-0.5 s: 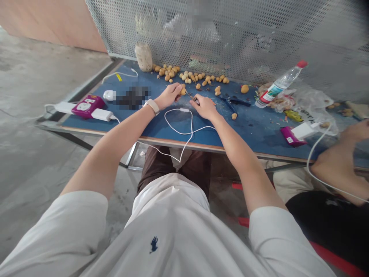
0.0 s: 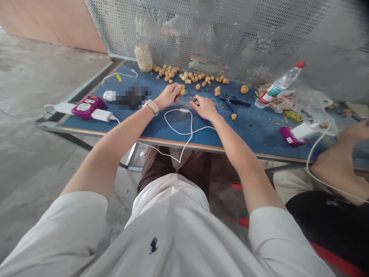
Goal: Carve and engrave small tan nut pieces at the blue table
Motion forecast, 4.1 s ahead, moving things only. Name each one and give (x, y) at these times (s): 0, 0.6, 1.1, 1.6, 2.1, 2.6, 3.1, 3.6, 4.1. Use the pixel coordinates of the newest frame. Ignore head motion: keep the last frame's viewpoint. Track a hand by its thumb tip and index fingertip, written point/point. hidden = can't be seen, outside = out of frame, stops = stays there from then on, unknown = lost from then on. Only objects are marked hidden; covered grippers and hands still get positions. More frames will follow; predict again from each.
small tan gourd-shaped nut piece: (182, 91) (182, 91) (182, 91) (181, 91) (181, 92) (181, 91) (182, 91) (181, 102) (181, 103)
black engraving tool with metal tip: (195, 100) (195, 101) (195, 101) (195, 101) (195, 101) (195, 102) (198, 99) (190, 109) (194, 107)
left hand: (183, 82)/(178, 93) (183, 81)/(178, 92) (184, 81)/(178, 92) (183, 80)/(177, 92) (182, 79)/(177, 91) (183, 79)/(179, 91) (182, 85)/(180, 92) (180, 105)/(184, 103) (183, 104)/(185, 104)
right hand: (188, 102)/(191, 105) (188, 102)/(191, 106) (188, 102)/(191, 105) (188, 102)/(191, 106) (188, 103)/(191, 106) (187, 104)/(189, 107) (187, 103)/(192, 102) (183, 113)/(183, 110) (187, 111)/(186, 109)

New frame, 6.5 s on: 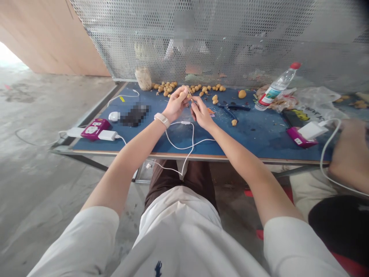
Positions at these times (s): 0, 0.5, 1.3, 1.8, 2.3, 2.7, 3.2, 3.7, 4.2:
small tan gourd-shaped nut piece: (188, 96) (187, 98) (175, 100) (169, 102) (176, 108) (176, 108) (181, 105) stops
black engraving tool with metal tip: (194, 110) (193, 110) (196, 106) (187, 120) (191, 123) (192, 123) (195, 121) stops
left hand: (191, 85)/(194, 93) (192, 87)/(194, 94) (179, 88)/(176, 95) (171, 93)/(169, 97) (180, 99)/(178, 104) (179, 97)/(179, 105) (183, 102)/(183, 102) (183, 99)/(181, 106) (182, 94)/(182, 107)
right hand: (192, 100)/(184, 97) (190, 101)/(184, 97) (186, 114)/(189, 111) (180, 129)/(179, 128) (186, 130)/(185, 130) (187, 130)/(185, 130) (191, 128)/(187, 127) stops

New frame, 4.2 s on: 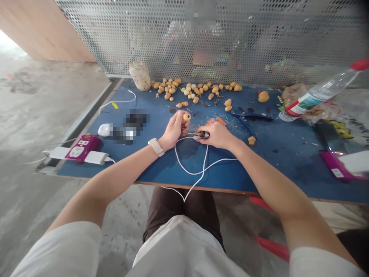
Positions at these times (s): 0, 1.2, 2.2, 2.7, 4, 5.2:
small tan gourd-shaped nut piece: (186, 118) (189, 126) (187, 124) (182, 115) (194, 121) (193, 117)
left hand: (187, 103)/(187, 117) (188, 120)/(189, 126) (186, 117)/(187, 125) (179, 109)/(180, 115) (196, 111)/(192, 121) (200, 122)/(192, 115)
right hand: (196, 139)/(194, 137) (213, 96)/(206, 95) (162, 95)/(163, 96) unknown

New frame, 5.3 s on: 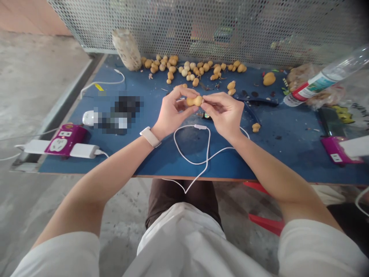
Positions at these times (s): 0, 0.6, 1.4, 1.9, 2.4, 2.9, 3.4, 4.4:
small tan gourd-shaped nut piece: (195, 101) (199, 105) (193, 106) (192, 111) (192, 116) (192, 114) (183, 97) (196, 111)
left hand: (203, 106)/(193, 99) (199, 101)/(197, 106) (197, 88)/(196, 106) (192, 89)/(197, 111) (195, 91)/(194, 117) (196, 91)/(191, 115) (175, 72)/(183, 99) (196, 91)/(196, 113)
right hand: (200, 107)/(198, 99) (197, 107)/(199, 106) (194, 112)/(194, 108) (194, 116)/(192, 111) (192, 124)/(194, 115) (191, 121)/(194, 117) (193, 139)/(194, 140) (198, 111)/(194, 106)

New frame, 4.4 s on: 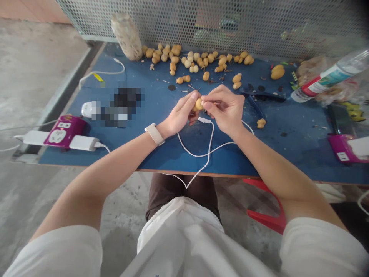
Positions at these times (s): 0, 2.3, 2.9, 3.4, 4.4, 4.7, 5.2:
small tan gourd-shaped nut piece: (199, 104) (186, 88) (183, 90) (188, 95) (188, 98) (187, 96) (185, 94)
black engraving tool with metal tip: (218, 108) (218, 108) (218, 107) (214, 100) (213, 102) (215, 101) (207, 116)
left hand: (200, 82)/(199, 106) (193, 87)/(184, 88) (184, 80)/(186, 80) (190, 86)/(188, 88) (190, 92)/(189, 92) (188, 89)/(187, 90) (184, 86)/(183, 88)
right hand: (201, 103)/(197, 99) (226, 85)/(226, 98) (209, 113)/(212, 108) (209, 97)/(207, 104) (206, 104)/(201, 104) (203, 114)/(203, 108) (203, 123)/(202, 121)

